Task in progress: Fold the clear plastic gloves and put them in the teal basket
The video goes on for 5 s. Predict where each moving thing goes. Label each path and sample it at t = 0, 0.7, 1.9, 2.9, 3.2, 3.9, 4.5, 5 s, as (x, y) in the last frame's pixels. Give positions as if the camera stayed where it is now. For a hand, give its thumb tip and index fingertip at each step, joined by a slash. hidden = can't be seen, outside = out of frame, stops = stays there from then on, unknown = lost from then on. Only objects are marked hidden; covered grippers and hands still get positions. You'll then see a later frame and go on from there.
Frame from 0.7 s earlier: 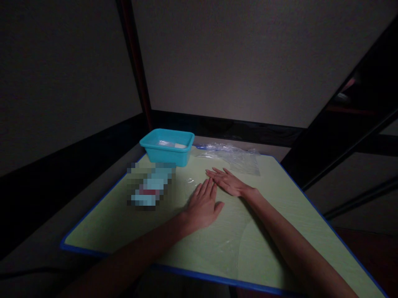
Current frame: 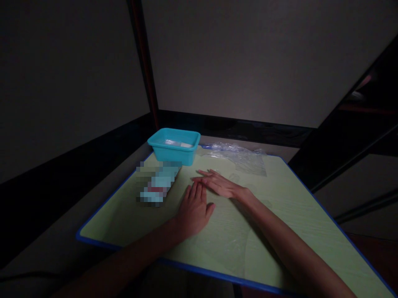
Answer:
clear plastic glove: (223, 217) (222, 218) (223, 209) (218, 204) (219, 204) (216, 198) (228, 158) (228, 205)
left hand: (213, 204)/(204, 186) (215, 231)/(211, 205) (207, 234)/(211, 213) (191, 185)/(195, 179) (192, 189)/(192, 188) (194, 171)/(196, 175) (203, 169)/(207, 172) (195, 213)/(198, 218)
right hand: (200, 181)/(190, 180) (198, 181)/(189, 179) (235, 187)/(228, 178) (216, 175)/(213, 164) (216, 181)/(213, 174) (227, 182)/(226, 179) (253, 166)/(249, 171) (265, 225)/(258, 229)

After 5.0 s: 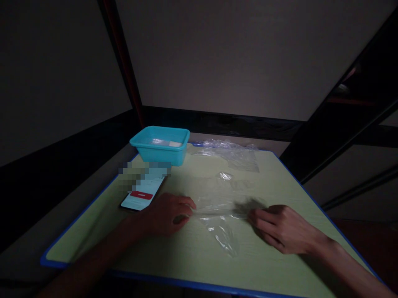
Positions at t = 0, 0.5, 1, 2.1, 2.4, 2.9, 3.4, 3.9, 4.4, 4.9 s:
clear plastic glove: (221, 207) (221, 210) (220, 207) (217, 206) (214, 205) (216, 203) (216, 202) (216, 198) (214, 195) (215, 193)
left hand: (185, 219)/(189, 223) (207, 199)/(210, 181) (207, 201)/(207, 181) (206, 197)/(205, 178) (207, 201)/(205, 182) (205, 205)/(212, 194) (193, 204)/(197, 207) (193, 221)/(198, 207) (193, 210)/(197, 203) (192, 207)/(199, 198)
right hand: (259, 226)/(252, 230) (238, 180)/(229, 172) (240, 168)/(235, 167) (220, 182)/(213, 173) (212, 196)/(210, 180) (227, 234)/(219, 225) (232, 253)/(227, 252) (233, 220)/(223, 215) (229, 197)/(225, 189) (220, 228)/(208, 207)

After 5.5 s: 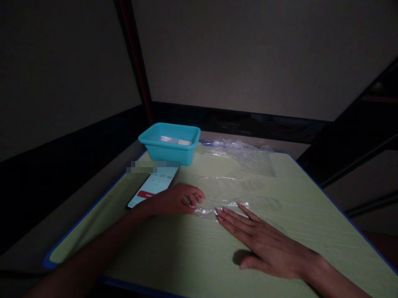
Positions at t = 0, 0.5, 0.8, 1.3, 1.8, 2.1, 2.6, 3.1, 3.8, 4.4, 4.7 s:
left hand: (194, 213)/(203, 202) (194, 195)/(200, 188) (217, 246)/(225, 207) (215, 258)/(223, 211) (214, 256)/(222, 211) (213, 257)/(222, 212) (213, 257)/(222, 212) (213, 262)/(224, 214) (216, 232)/(224, 200) (216, 225)/(222, 200) (218, 224)/(223, 203)
right hand: (237, 270)/(217, 221) (239, 263)/(221, 211) (238, 269)/(221, 214) (239, 269)/(219, 220) (241, 272)/(220, 220) (247, 255)/(232, 205) (246, 252)/(231, 208) unknown

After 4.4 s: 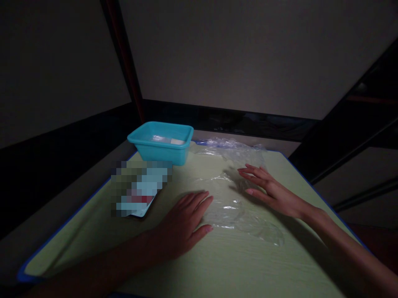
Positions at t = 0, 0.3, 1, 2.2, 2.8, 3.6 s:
left hand: (209, 225)/(215, 200) (210, 225)/(216, 203) (217, 204)/(220, 199) (220, 199)/(222, 186) stops
right hand: (245, 192)/(235, 176) (250, 208)/(236, 197) (248, 206)/(241, 199) (254, 213)/(243, 202) (230, 207)/(225, 183) (256, 210)/(243, 195)

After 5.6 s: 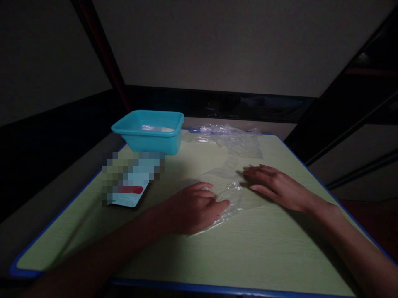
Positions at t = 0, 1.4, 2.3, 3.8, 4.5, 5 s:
clear plastic glove: (223, 196) (233, 215) (236, 208) (234, 210) stops
left hand: (219, 214)/(226, 207) (207, 197)/(215, 183) (215, 212)/(222, 188) (218, 239)/(235, 222) (198, 196)/(210, 199) (204, 195)/(202, 207)
right hand: (250, 188)/(239, 177) (259, 182)/(247, 178) (254, 183)/(243, 174) (236, 177)/(226, 166) (241, 181)/(230, 170) (243, 182)/(232, 172)

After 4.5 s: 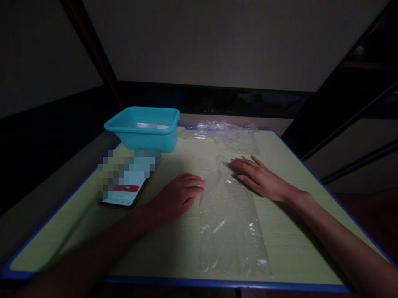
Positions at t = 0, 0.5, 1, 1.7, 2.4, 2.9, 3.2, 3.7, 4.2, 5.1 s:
left hand: (195, 193)/(207, 195) (201, 191)/(199, 203) (199, 184)/(207, 181) (203, 189)/(205, 177) (199, 215)/(204, 182) (200, 205)/(202, 181) (195, 196)/(201, 198) (193, 206)/(203, 205) (187, 204)/(202, 206) (188, 204)/(203, 206)
right hand: (238, 177)/(227, 167) (239, 178)/(228, 168) (240, 179)/(230, 166) (242, 180)/(231, 166) (242, 182)/(232, 167) (244, 190)/(235, 187) (263, 225)/(252, 227) (285, 259)/(257, 245) (267, 239)/(246, 225) (261, 227)/(241, 215)

